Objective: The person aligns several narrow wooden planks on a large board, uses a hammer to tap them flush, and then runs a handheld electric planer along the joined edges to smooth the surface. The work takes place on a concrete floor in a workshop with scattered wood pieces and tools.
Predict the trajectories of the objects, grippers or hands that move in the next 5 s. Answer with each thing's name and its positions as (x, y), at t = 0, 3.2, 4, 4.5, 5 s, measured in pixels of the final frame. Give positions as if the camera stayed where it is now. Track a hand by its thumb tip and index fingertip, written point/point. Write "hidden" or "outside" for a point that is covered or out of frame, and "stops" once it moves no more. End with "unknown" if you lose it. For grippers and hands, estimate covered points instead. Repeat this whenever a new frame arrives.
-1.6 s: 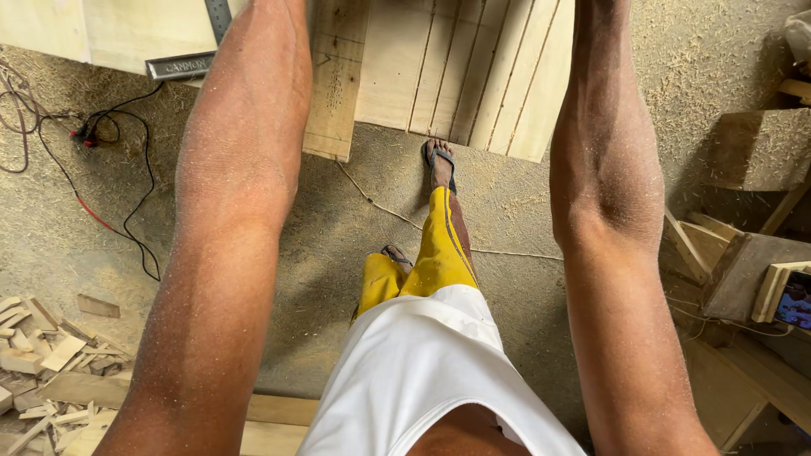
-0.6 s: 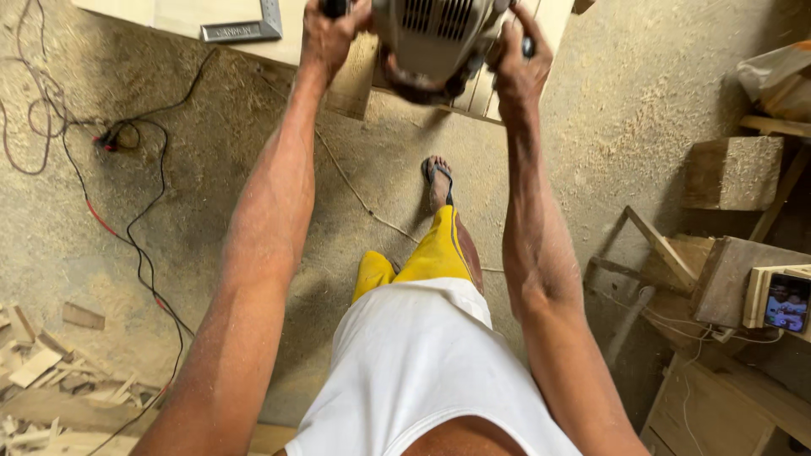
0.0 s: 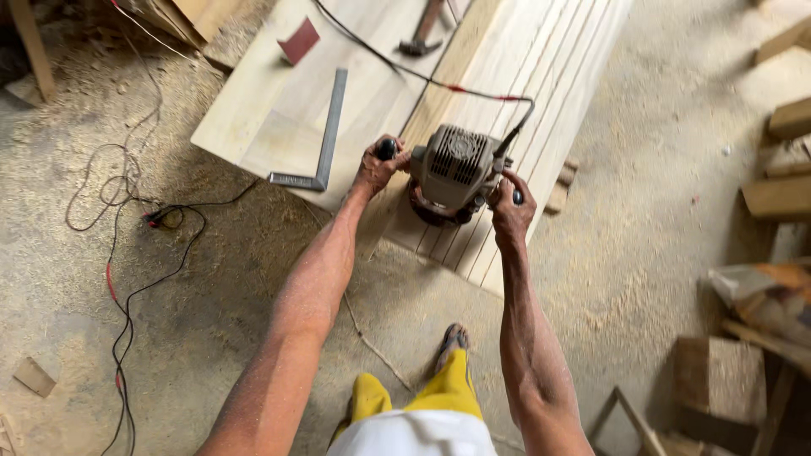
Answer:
gray electric router with black knob handles: (451, 171) (468, 128) (515, 61) (531, 30) outside
left hand: (421, 144)/(410, 141) (440, 105)/(428, 110) unknown
right hand: (501, 167)/(497, 155) (520, 119)/(516, 108) (560, 20)/(553, 14) outside outside

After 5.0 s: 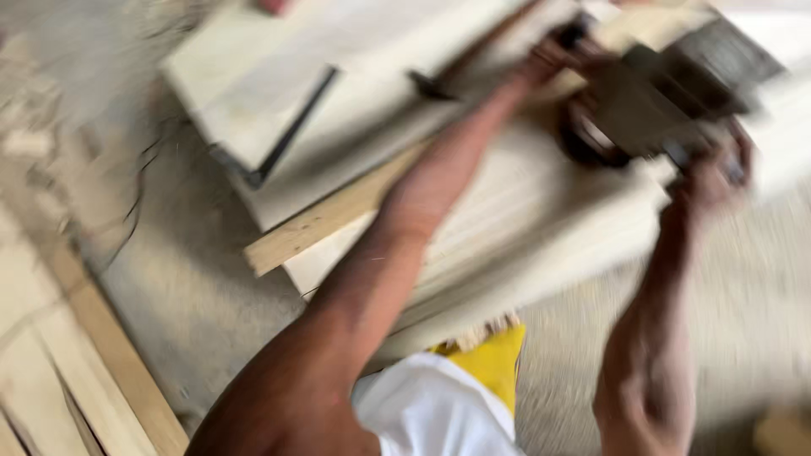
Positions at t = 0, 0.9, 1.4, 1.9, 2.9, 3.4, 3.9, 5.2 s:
gray electric router with black knob handles: (665, 101) (793, 28) (797, 54) (649, 113) (712, 57) outside outside outside
left hand: (645, 53)/(639, 20) outside unknown
right hand: (733, 117)/(744, 96) outside outside (746, 130)/(740, 111) (796, 98)/(797, 82) outside outside outside

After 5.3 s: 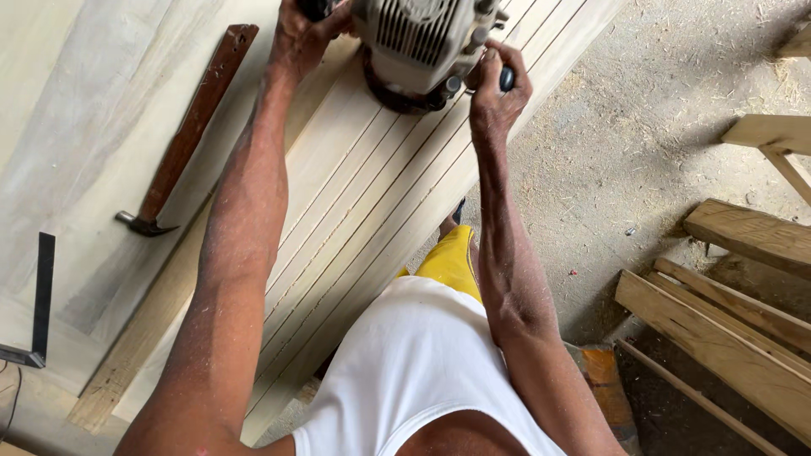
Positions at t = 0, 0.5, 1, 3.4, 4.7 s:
gray electric router with black knob handles: (418, 44) (343, 129) (438, 2) outside outside
left hand: (363, 1)/outside (293, 97)/(280, 91) outside unknown
right hand: (495, 39)/(485, 30) (421, 139)/(416, 128) (518, 10)/outside outside outside

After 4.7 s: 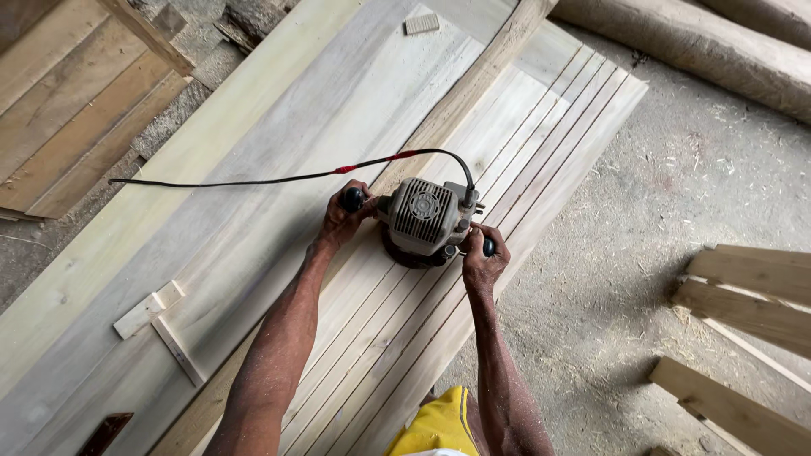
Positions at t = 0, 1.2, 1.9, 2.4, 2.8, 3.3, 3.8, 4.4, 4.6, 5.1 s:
gray electric router with black knob handles: (422, 222) (495, 130) (442, 190) (392, 250) (445, 192) (497, 132) (526, 100) (535, 84) (523, 99) (495, 134)
left hand: (379, 201)/(371, 198) (459, 109)/(449, 109) (401, 170)/(394, 166) (353, 232)/(343, 227) (407, 173)/(395, 171) (459, 109)/(452, 110) (489, 77)/(479, 80) (499, 61)/(487, 63) (488, 74)/(477, 75) (455, 113)/(444, 113)
right hand: (477, 229)/(471, 227) (548, 143)/(541, 142) (496, 198)/(490, 199) (456, 256)/(450, 256) (504, 203)/(497, 203) (550, 139)/(542, 138) (576, 112)/(570, 114) (584, 98)/(577, 99) (574, 109)/(566, 109) (547, 142)/(540, 143)

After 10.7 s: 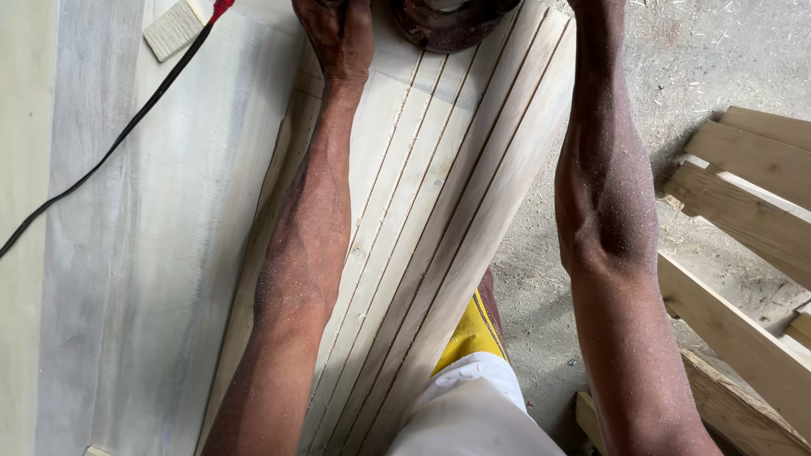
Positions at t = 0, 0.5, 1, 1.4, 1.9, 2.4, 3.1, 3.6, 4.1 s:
gray electric router with black knob handles: hidden hidden (391, 167) (339, 251) (309, 320) (322, 308) (251, 315) (147, 274) (95, 255)

